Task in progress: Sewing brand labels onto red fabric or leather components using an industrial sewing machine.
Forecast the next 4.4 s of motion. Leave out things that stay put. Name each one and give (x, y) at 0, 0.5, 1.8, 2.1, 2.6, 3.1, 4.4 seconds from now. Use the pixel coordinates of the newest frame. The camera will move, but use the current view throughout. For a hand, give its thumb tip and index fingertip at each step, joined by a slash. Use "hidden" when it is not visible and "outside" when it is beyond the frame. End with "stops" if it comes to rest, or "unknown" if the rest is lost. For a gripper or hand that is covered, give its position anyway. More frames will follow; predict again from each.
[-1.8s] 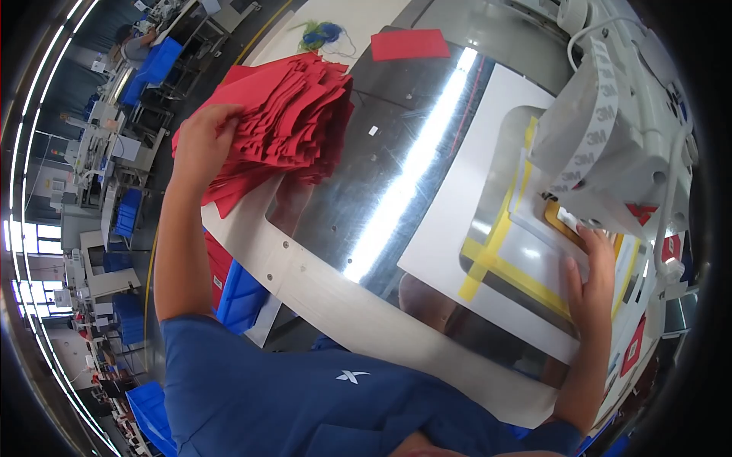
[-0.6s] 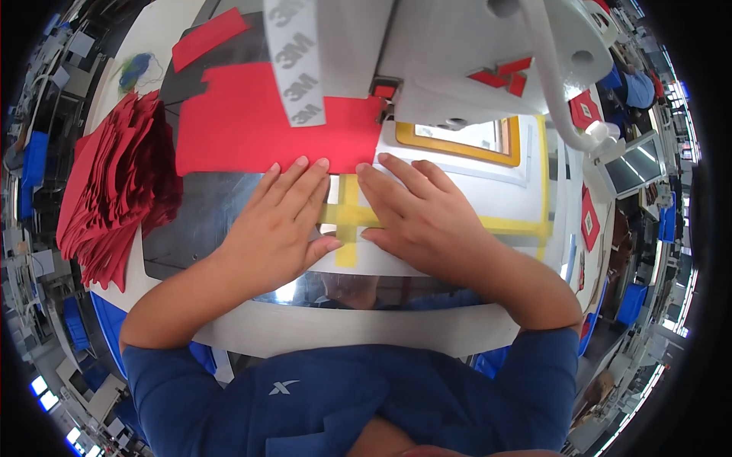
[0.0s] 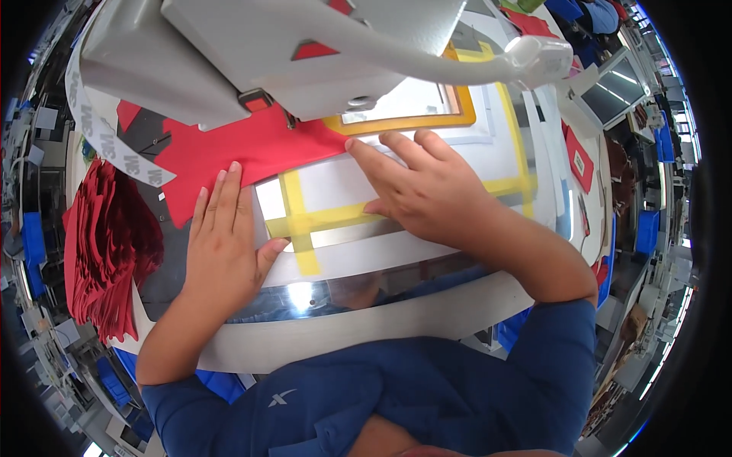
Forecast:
large red fabric panel: (252, 149) (235, 154) (401, 140) (396, 138) (403, 138) (396, 109) (396, 109)
left hand: (279, 241)/(241, 185) (233, 256)/(198, 216) (317, 232)/(310, 168) (333, 242)/(320, 171) (338, 255)/(325, 181) (341, 251)/(334, 184) (275, 176)/(298, 148)
right hand: (373, 204)/(372, 162) (347, 223)/(352, 186) (484, 168)/(492, 144) (476, 177)/(485, 167) (475, 184)/(490, 177) (486, 180)/(499, 170) (482, 175)/(495, 167)

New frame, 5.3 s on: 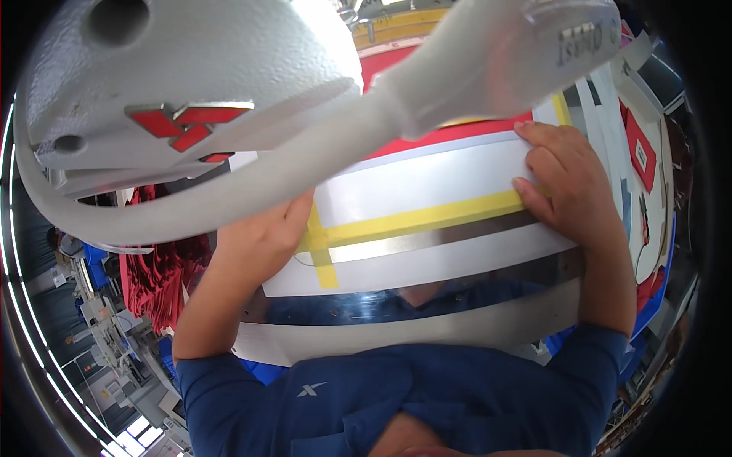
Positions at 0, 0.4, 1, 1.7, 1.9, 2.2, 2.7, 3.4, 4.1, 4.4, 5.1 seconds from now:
small red pocket piece with white brand label: (640, 151) (640, 151) (640, 151) (640, 151) (631, 136) (637, 144) (512, 90) (379, 100) (362, 99) (362, 106) (369, 120)
left hand: (295, 206)/(312, 172) (316, 217)/(326, 178) (336, 231)/(327, 166) (336, 230)/(312, 166) (334, 229)/(306, 171) (348, 219)/(330, 161) (344, 183)/(333, 122) (302, 115)/(303, 87) (309, 107)/(320, 79) (309, 108)/(319, 87) (323, 95)/(335, 71)
right hand: (524, 180)/(540, 167) (525, 180)/(539, 165) (513, 181)/(515, 149) (560, 152)/(559, 122) (633, 138)/(634, 120) (644, 153)/(644, 139) (536, 78)/(520, 63) (402, 83)/(392, 78) (397, 86)/(383, 81) (388, 87)/(377, 81) (395, 120)/(370, 109)

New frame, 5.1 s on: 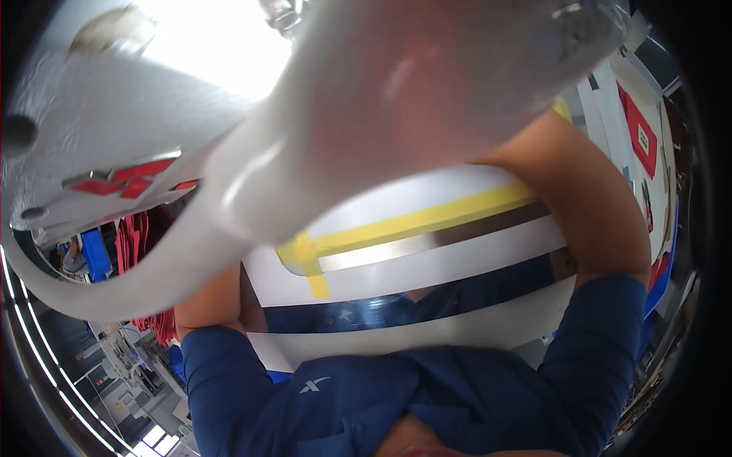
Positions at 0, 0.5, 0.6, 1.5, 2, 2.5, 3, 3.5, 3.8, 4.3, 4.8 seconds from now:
small red pocket piece with white brand label: (349, 124) (351, 135) (345, 136) (329, 110) (332, 125) (343, 135) (346, 131) (347, 131) (348, 133) stops
left hand: (300, 100)/(310, 74) (287, 156)/(283, 134) (286, 146)/(283, 125) (303, 113)/(317, 88) (309, 112)/(338, 87) unknown
right hand: (376, 122)/(349, 112) (412, 125)/(378, 109) (412, 128)/(377, 112) (382, 134)/(369, 137) (388, 134)/(373, 135) (399, 129)/(371, 124) (400, 136)/(388, 126) (400, 134)/(364, 123) (390, 125)/(356, 115) (415, 87)/(422, 85) (400, 156)/(381, 146)

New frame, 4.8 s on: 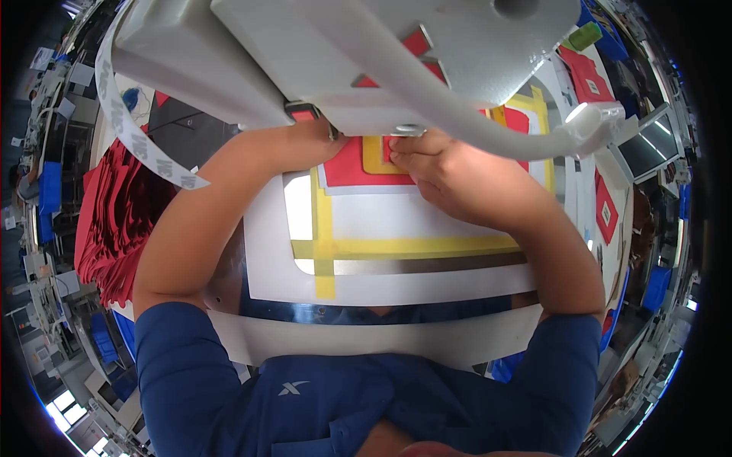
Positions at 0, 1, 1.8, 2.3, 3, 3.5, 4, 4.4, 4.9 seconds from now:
small red pocket piece with white brand label: (391, 149) (408, 176) (435, 163) stops
left hand: (346, 134)/(350, 119) (338, 212)/(343, 171) (362, 249)/(382, 212) (323, 236)/(335, 214) (324, 221)/(325, 199) (315, 215)/(315, 203) (317, 211)/(315, 201) (325, 207)/(324, 200) (323, 203)/(321, 195)
right hand: (425, 177)/(410, 165) (429, 214)/(419, 197) (497, 156)/(497, 137) (501, 156)/(503, 147) (500, 153)/(500, 148) (495, 156)/(497, 153) (495, 156)/(498, 153) (483, 165)/(486, 159) (513, 180)/(517, 169)

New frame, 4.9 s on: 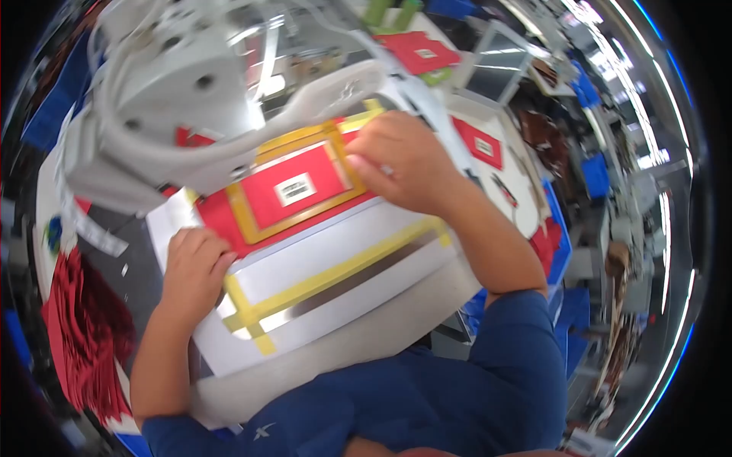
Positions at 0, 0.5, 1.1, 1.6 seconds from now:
right hand: (356, 166)/(356, 156) (476, 138)/(475, 134) (467, 112)/(471, 102) (487, 131)/(488, 129)

